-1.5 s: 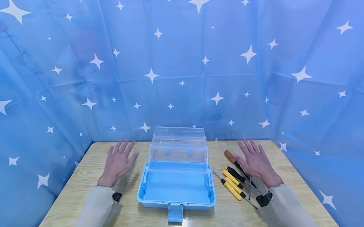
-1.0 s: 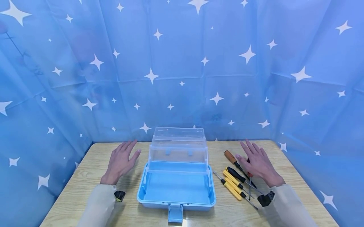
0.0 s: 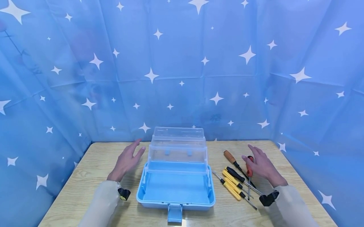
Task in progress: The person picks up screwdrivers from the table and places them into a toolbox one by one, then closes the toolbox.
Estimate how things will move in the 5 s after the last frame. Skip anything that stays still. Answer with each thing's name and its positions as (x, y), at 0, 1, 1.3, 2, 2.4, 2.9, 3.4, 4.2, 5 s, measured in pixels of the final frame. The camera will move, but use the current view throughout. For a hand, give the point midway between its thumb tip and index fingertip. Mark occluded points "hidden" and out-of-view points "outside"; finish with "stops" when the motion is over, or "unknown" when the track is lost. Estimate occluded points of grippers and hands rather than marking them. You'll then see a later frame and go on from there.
red and black handled screwdriver: (250, 172) (250, 172) (250, 172) (249, 171) (249, 171) (248, 170) (249, 169) (249, 165) (249, 159)
left hand: (146, 143) (159, 144) (162, 147) stops
right hand: (250, 151) (257, 156) (257, 158) (255, 159) (255, 158) (255, 158) (256, 157) (255, 154) (254, 148)

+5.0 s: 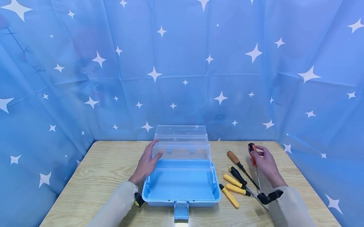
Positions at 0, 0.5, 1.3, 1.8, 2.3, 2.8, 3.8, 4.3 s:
red and black handled screwdriver: (254, 161) (253, 157) (240, 150) (229, 147) (222, 148) (217, 149) (202, 157) (192, 160)
right hand: (258, 149) (256, 146) (241, 142) (228, 143) (221, 145) (216, 146) (201, 155) (189, 160)

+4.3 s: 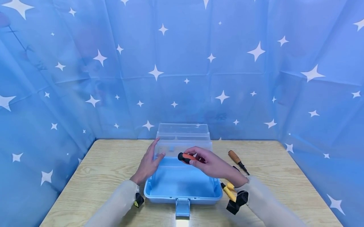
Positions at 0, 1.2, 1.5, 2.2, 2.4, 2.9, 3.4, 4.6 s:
red and black handled screwdriver: (193, 160) (176, 179) (173, 182) (172, 186) (172, 185) (173, 186) (174, 187) (175, 189)
right hand: (190, 159) (173, 179) (170, 182) (170, 186) (170, 186) (171, 187) (172, 188) (173, 190)

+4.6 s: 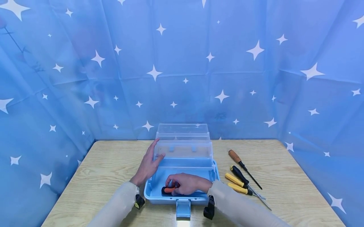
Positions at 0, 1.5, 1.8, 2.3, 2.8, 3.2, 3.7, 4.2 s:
right hand: (173, 191) (173, 188) (176, 185) (185, 177) (200, 164) (211, 157) (223, 152) (234, 147)

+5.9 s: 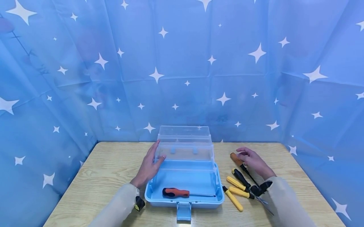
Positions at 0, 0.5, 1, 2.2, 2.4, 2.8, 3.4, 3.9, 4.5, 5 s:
wooden handled screwdriver: (241, 163) (240, 163) (240, 163) (239, 162) (238, 162) (238, 161) (238, 161) (238, 160) (237, 158) (235, 155)
right hand: (241, 153) (239, 155) (238, 156) (238, 157) (239, 157) (239, 155) (240, 154) (240, 152) (240, 148) (238, 146)

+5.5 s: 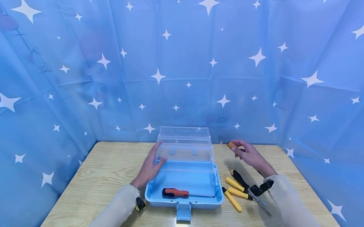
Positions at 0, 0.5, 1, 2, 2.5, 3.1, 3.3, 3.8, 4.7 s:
wooden handled screwdriver: (237, 151) (237, 149) (237, 146) (233, 144) (228, 146) (221, 147) (219, 148) (211, 151) (197, 158)
right hand: (236, 145) (235, 144) (235, 142) (230, 141) (225, 143) (218, 145) (216, 145) (207, 149) (192, 156)

